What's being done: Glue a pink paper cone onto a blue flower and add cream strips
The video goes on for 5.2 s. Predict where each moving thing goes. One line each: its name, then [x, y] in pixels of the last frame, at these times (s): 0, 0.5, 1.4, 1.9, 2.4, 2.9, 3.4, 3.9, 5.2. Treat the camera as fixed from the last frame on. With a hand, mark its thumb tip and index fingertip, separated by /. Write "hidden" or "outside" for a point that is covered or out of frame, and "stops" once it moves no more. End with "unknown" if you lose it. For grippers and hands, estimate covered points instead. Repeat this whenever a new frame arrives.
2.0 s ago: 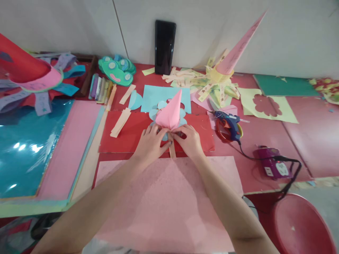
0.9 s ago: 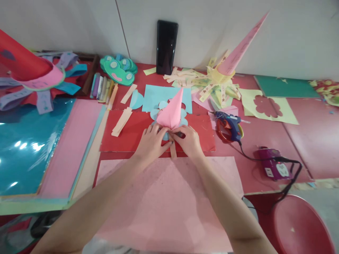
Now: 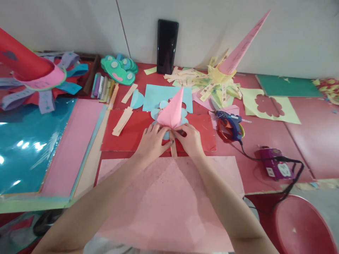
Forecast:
right hand: [174, 131]/[172, 133] [174, 134]/[174, 135] [173, 132]/[175, 135] [171, 137]/[174, 138] [172, 137]/[175, 138] [173, 135]/[176, 137] stops

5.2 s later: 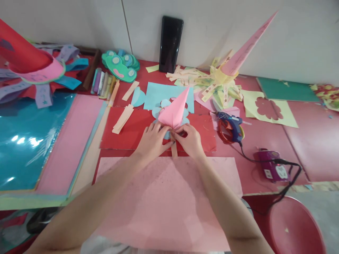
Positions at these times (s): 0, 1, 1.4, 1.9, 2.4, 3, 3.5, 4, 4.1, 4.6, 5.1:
pink paper cone on blue flower with cream strip: [174, 114] [174, 114] [174, 114] [173, 115] [173, 114] [174, 115] [173, 112] [164, 98] [164, 98] [170, 108] [172, 114]
left hand: [170, 140]/[170, 130] [170, 140]/[170, 130] [170, 140]/[169, 130] [170, 140]/[170, 130] [171, 139]/[170, 131] [182, 83]/[180, 69] [185, 74]/[184, 79] [156, 35]/[161, 44] [155, 25]/[163, 38] [190, 70]/[187, 73] [187, 88]/[189, 90]
right hand: [173, 132]/[176, 136] [177, 130]/[179, 134] [176, 133]/[180, 136] [175, 133]/[179, 137] [180, 129]/[182, 132] [193, 118]/[192, 125] [194, 118]/[192, 124] [194, 118]/[193, 125] [194, 118]/[193, 125] [197, 116]/[192, 126] [190, 122]/[191, 127]

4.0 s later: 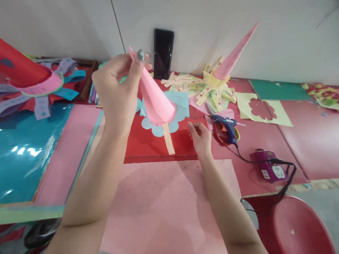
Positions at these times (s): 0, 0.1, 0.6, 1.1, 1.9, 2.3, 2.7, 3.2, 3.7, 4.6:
pink paper cone on blue flower with cream strip: [159, 106] [159, 106] [165, 114] [168, 120] [167, 116] [160, 109] [165, 118] [165, 118] [165, 116] [170, 111]
left hand: [145, 54]/[151, 60] [142, 47]/[152, 56] [179, 82]/[177, 83] [178, 97]/[181, 98] [176, 92]/[180, 91] [162, 69]/[163, 67] [176, 94]/[175, 95] [175, 95]/[176, 96] [176, 91]/[174, 93] [174, 81]/[177, 81]
right hand: [189, 123]/[189, 129] [189, 123]/[189, 130] [192, 121]/[188, 130] [186, 126]/[187, 132] [186, 126]/[187, 131] [186, 125]/[187, 131] [186, 126]/[187, 132] [186, 126]/[188, 132] [186, 126]/[187, 132] [185, 138]/[181, 127]

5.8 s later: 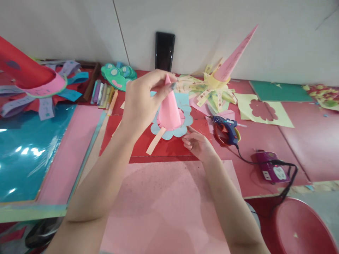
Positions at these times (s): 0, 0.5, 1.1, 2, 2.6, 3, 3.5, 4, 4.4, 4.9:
left hand: [174, 85]/[180, 84] [178, 85]/[179, 84] [171, 84]/[179, 81] [175, 94]/[177, 93] [173, 83]/[175, 78] [170, 77]/[176, 73] [169, 81]/[175, 78] [170, 86]/[175, 84] [172, 90]/[177, 87] [181, 93]/[185, 89]
right hand: [186, 137]/[186, 128] [185, 142]/[192, 140] [185, 137]/[187, 136] [196, 130]/[196, 125] [184, 135]/[186, 118] [181, 130]/[179, 137] [207, 119]/[203, 125] [219, 119]/[212, 122] [187, 126]/[186, 125] [179, 130]/[179, 129]

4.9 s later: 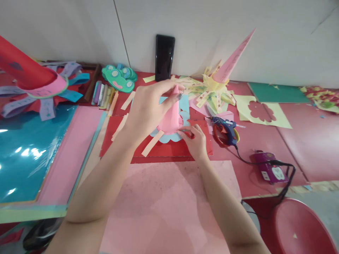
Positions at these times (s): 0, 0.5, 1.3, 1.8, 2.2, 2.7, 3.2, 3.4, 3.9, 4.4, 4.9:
pink paper cone on blue flower with cream strip: [171, 119] [171, 119] [164, 119] [164, 122] [164, 122] [163, 120] [164, 118] [164, 119] [164, 119] [161, 116] [161, 116]
left hand: [181, 95]/[185, 91] [180, 95]/[184, 91] [173, 96]/[178, 90] [172, 100]/[178, 86] [172, 96]/[178, 87] [169, 94]/[174, 92] [172, 94]/[177, 92] [172, 94]/[178, 92] [172, 94]/[178, 93] [173, 88]/[176, 80] [168, 71]/[174, 72]
right hand: [179, 131]/[179, 130] [185, 128]/[185, 130] [206, 121]/[206, 124] [212, 121]/[209, 126] [214, 121]/[210, 124] [196, 123]/[195, 127] [186, 129]/[188, 133] [187, 128]/[189, 132] [194, 124]/[195, 127] [184, 131]/[187, 131] [190, 127]/[191, 131]

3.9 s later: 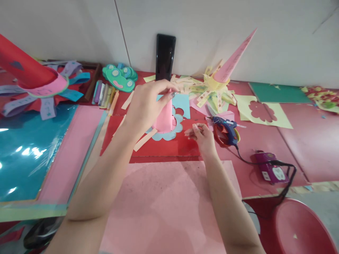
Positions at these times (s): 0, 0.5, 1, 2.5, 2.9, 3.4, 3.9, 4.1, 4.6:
left hand: [172, 93]/[178, 92] [173, 87]/[176, 79] [168, 70]/[175, 71] [176, 71]/[188, 77] [189, 126]/[195, 117] [190, 124]/[195, 126] [190, 118]/[194, 120] stops
right hand: [194, 123]/[196, 127] [184, 131]/[187, 131] [190, 127]/[191, 131] [206, 123]/[203, 120] [215, 124]/[211, 121] [202, 121]/[199, 117] [185, 129]/[187, 128] [183, 132]/[187, 132] [191, 126]/[193, 130]

